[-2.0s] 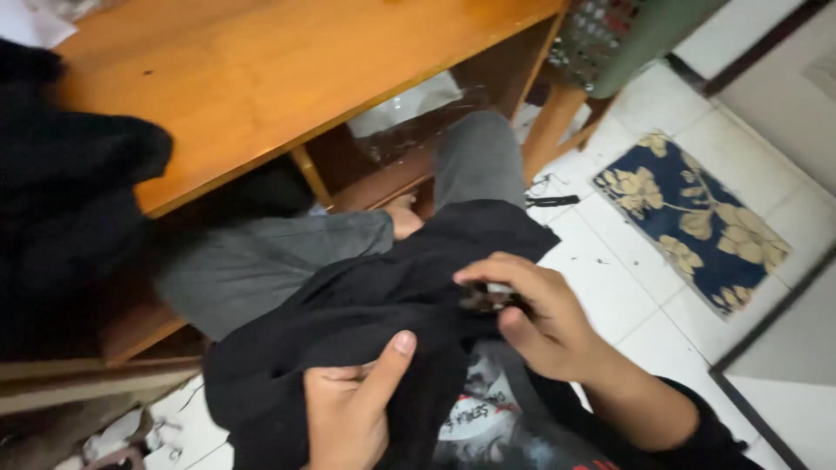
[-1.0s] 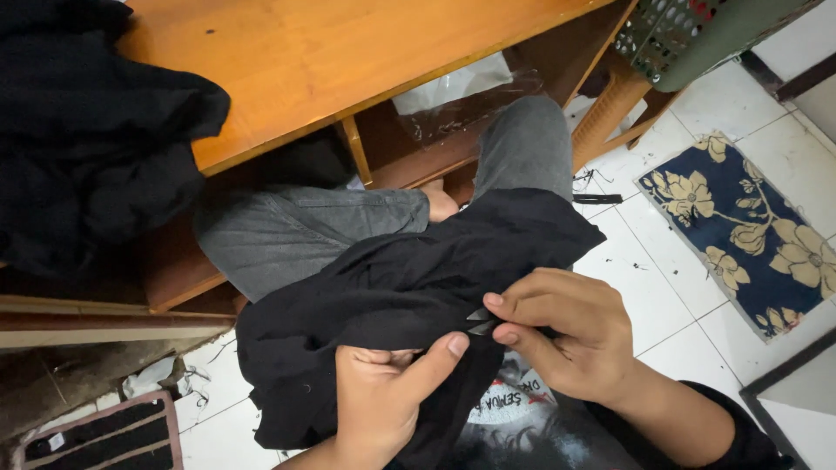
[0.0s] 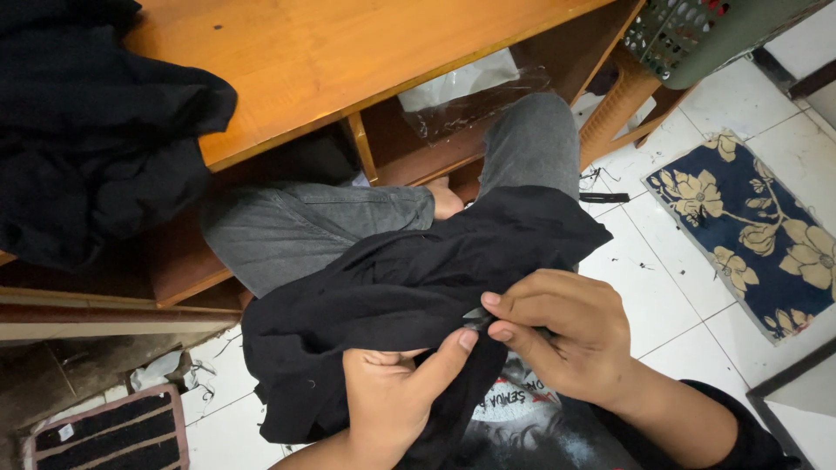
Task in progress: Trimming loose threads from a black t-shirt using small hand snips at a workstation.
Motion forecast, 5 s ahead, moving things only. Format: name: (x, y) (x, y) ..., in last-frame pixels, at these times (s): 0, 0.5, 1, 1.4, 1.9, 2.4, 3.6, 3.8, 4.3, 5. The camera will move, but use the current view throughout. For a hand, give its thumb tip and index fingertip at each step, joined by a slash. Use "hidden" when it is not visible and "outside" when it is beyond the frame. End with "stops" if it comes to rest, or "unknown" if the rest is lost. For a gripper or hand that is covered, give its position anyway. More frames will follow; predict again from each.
right hand: (491, 327)/(487, 307) (490, 320)/(502, 323) (492, 319)/(502, 319) (497, 316)/(504, 317) (490, 316)/(493, 312) (485, 318)/(491, 312) (486, 318)/(488, 313) (483, 320)/(480, 304) (496, 314)/(505, 318) (490, 318)/(487, 301)

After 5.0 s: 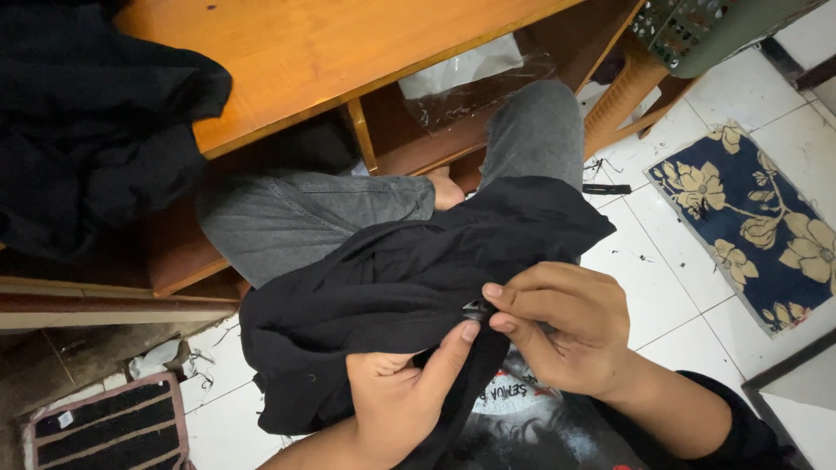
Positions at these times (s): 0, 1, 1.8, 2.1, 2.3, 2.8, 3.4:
left hand: (473, 325)/(475, 338) (476, 325)/(477, 328) (472, 333)/(468, 318) (472, 328)/(467, 320) (479, 326)/(470, 318) (472, 326)/(473, 344) (477, 330)/(478, 340)
right hand: (493, 314)/(490, 296) (497, 316)/(503, 314) (499, 322)/(494, 308) (502, 322)/(513, 325) (509, 320)/(507, 313) (507, 318)/(510, 313) (499, 319)/(497, 312)

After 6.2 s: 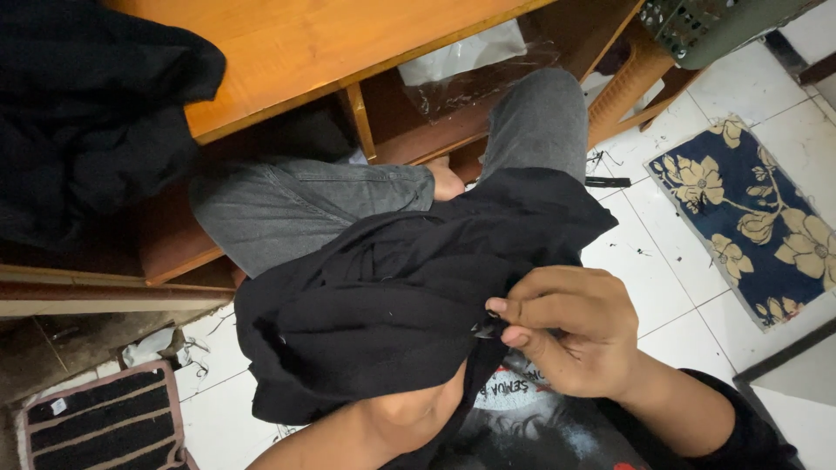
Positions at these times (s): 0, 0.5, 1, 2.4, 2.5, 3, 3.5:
small metal thread snips: (489, 328) (483, 330) (494, 326) (531, 314) (550, 324) (575, 315) (494, 318)
right hand: (504, 329)/(513, 328) (498, 331)/(506, 327) (509, 326)/(519, 327) (506, 306)/(467, 311) (494, 320)/(489, 329) (606, 379)/(522, 272) (506, 314)/(508, 301)

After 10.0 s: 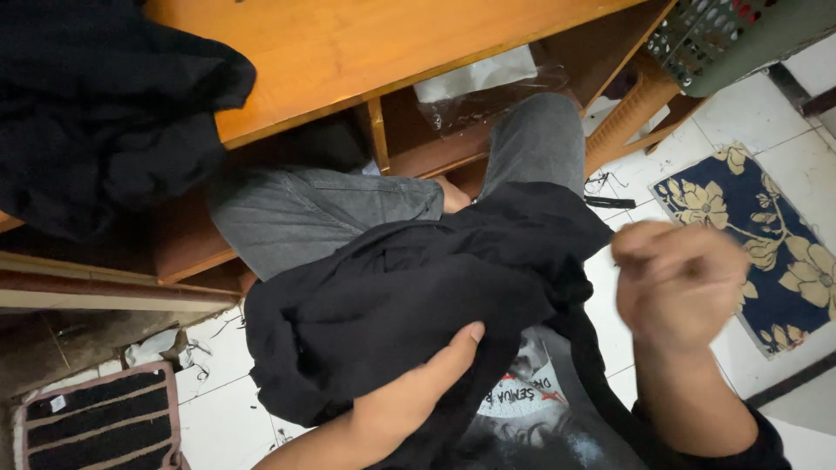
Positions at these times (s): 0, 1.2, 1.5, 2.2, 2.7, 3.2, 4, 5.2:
black t-shirt: (405, 303) (409, 305) (418, 300) (423, 297) (424, 296) (422, 297) (418, 297) (415, 293)
small metal thread snips: hidden (599, 307) (515, 329) (496, 319) (498, 312) (491, 315) (482, 322) (488, 310)
left hand: (480, 331)/(459, 311) (464, 333)/(455, 308) (484, 328)/(489, 310) (489, 341)/(486, 307) (480, 327)/(479, 305) (483, 334)/(466, 308) (484, 334)/(471, 322) (471, 321)/(469, 309)
right hand: (654, 262)/(650, 278) (602, 351)/(556, 262) (530, 337)/(533, 309) (506, 327)/(510, 308) (509, 314)/(520, 314) (503, 319)/(504, 306) (492, 326)/(497, 314) (499, 312)/(501, 303)

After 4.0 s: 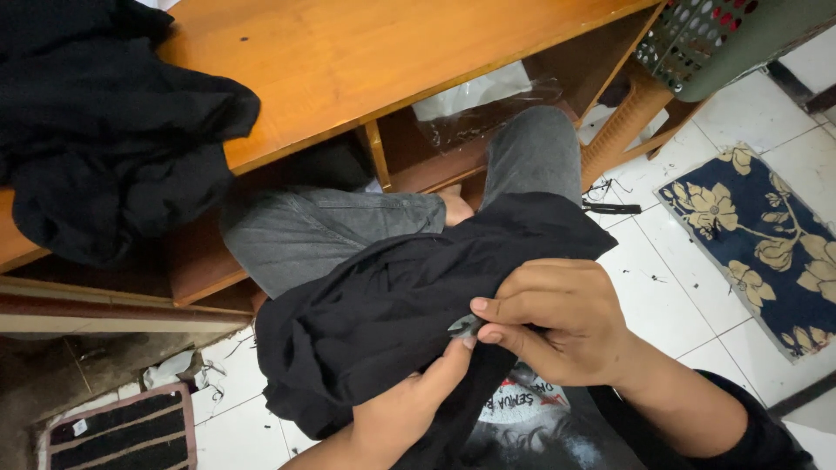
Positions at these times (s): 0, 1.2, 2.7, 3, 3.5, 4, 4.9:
left hand: (473, 339)/(461, 328) (458, 326)/(457, 315) (464, 327)/(462, 316) (463, 330)/(459, 315) (466, 327)/(460, 316) (471, 330)/(462, 318) (454, 326)/(454, 305)

